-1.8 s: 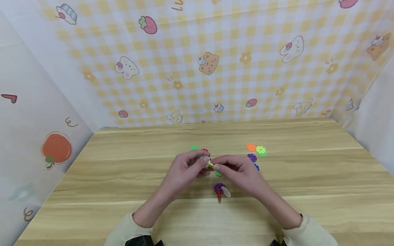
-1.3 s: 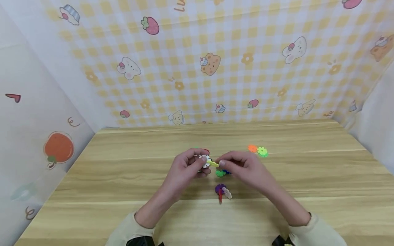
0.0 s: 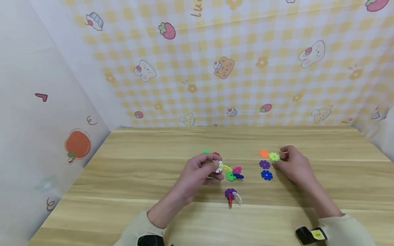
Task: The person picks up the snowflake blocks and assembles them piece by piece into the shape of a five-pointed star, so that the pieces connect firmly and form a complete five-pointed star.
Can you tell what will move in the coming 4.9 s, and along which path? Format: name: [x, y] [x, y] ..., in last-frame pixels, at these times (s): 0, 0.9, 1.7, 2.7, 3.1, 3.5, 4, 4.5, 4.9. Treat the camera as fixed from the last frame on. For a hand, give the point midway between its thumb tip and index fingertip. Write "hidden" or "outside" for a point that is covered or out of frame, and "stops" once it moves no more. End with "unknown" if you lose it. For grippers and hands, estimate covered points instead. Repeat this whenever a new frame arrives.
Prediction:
yellow snowflake block: [226, 168] [227, 169] [229, 169] [227, 170] [228, 175] [229, 179] [227, 180] [228, 180] hidden
green snowflake block: hidden hidden [273, 157] [232, 166] [230, 172] [230, 174] stops
yellow snowflake block: [274, 156] [271, 157] [257, 174] stops
left hand: [218, 164] [220, 165] [221, 164] [221, 168] [223, 171] stops
right hand: [276, 158] [274, 157] [274, 153] [233, 164] [231, 169] [232, 171] [231, 173] stops

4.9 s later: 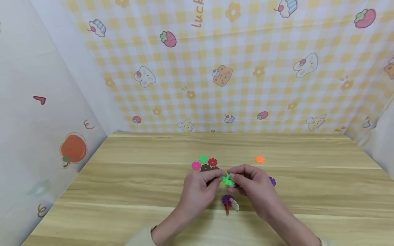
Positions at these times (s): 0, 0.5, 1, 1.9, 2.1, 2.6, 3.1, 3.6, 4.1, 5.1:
yellow snowflake block: hidden hidden hidden [223, 181] [225, 178] [221, 179] [223, 186] [226, 179] [224, 179] [219, 174]
green snowflake block: [228, 180] [225, 175] [224, 174] [222, 177] [223, 173] [220, 176] [223, 182] [225, 174] [224, 174] [220, 170]
left hand: [223, 178] [222, 174] [220, 172] [219, 174] [217, 171] [214, 174] [213, 181] [214, 178] [211, 175] [199, 181]
right hand: [226, 176] [225, 173] [223, 176] [222, 175] [222, 173] [222, 170] [260, 168] [262, 176] stops

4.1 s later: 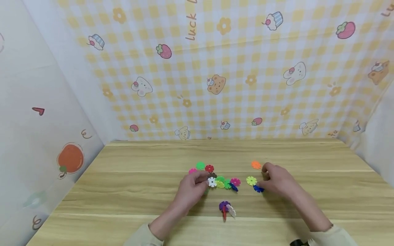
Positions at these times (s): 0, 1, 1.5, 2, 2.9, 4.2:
blue snowflake block: [258, 189] [257, 182] [257, 180] [257, 179] [221, 180] [214, 182]
green snowflake block: [206, 187] [206, 187] [200, 182] [198, 185] [206, 179] [205, 176]
left hand: [207, 181] [196, 187] [198, 187] [197, 191] [206, 179] [209, 178]
right hand: [259, 180] [258, 179] [253, 181] [253, 184] [222, 184] [216, 187]

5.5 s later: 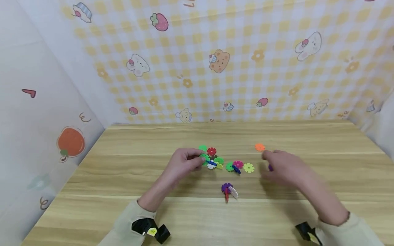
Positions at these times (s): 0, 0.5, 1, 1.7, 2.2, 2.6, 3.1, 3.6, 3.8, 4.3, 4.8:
blue snowflake block: [212, 163] [213, 162] [213, 163] [216, 166] [217, 169] [219, 173] [220, 172] [219, 174] [219, 173] [219, 171] [211, 174]
purple snowflake block: [271, 167] [269, 169] [261, 169] [237, 161] [223, 168] [224, 169] [224, 168] [224, 169] [223, 170] [223, 167] [214, 168]
green snowflake block: [206, 159] [206, 159] [206, 159] [210, 162] [212, 163] [214, 165] [216, 164] [216, 166] [216, 166] [216, 163] [207, 165]
left hand: [204, 160] [204, 158] [204, 159] [208, 162] [213, 166] [214, 167] [217, 166] [217, 168] [216, 168] [217, 165] [206, 167]

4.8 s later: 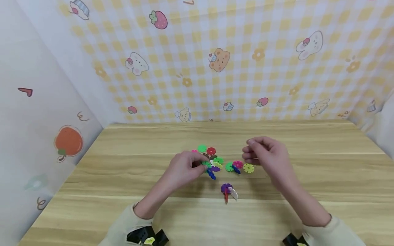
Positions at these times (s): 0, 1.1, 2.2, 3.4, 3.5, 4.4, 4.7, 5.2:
yellow snowflake block: [249, 168] [249, 167] [251, 164] [253, 163] [254, 161] [234, 163] [225, 169] [222, 172]
blue snowflake block: [211, 174] [218, 186] stops
purple snowflake block: [214, 169] [221, 180] stops
green snowflake block: [207, 165] [213, 179] stops
brown snowflake block: hidden [197, 159] [198, 161] [197, 164] [197, 167] [202, 161] [208, 165] [213, 169]
left hand: [206, 168] [211, 179] [195, 162] [197, 169] [197, 172] [201, 166] [208, 169] [212, 171]
right hand: [247, 144] [250, 160] [249, 163] [250, 163] [251, 161] [233, 162] [225, 168] [222, 171]

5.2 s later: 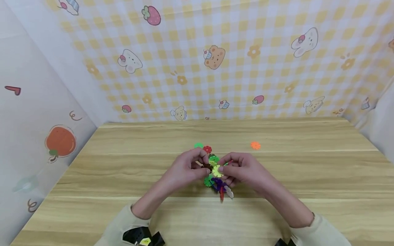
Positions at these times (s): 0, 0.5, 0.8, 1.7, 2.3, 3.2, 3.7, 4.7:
orange snowflake block: [255, 146] [255, 146] [255, 146] [255, 145] [255, 145] [251, 147] [221, 161] [216, 162]
left hand: [207, 170] [208, 166] [209, 166] [205, 162] [205, 163] [206, 164] [208, 164] [209, 164]
right hand: [217, 170] [218, 167] [218, 167] [234, 151] [256, 142] [254, 143] [223, 157] [219, 163]

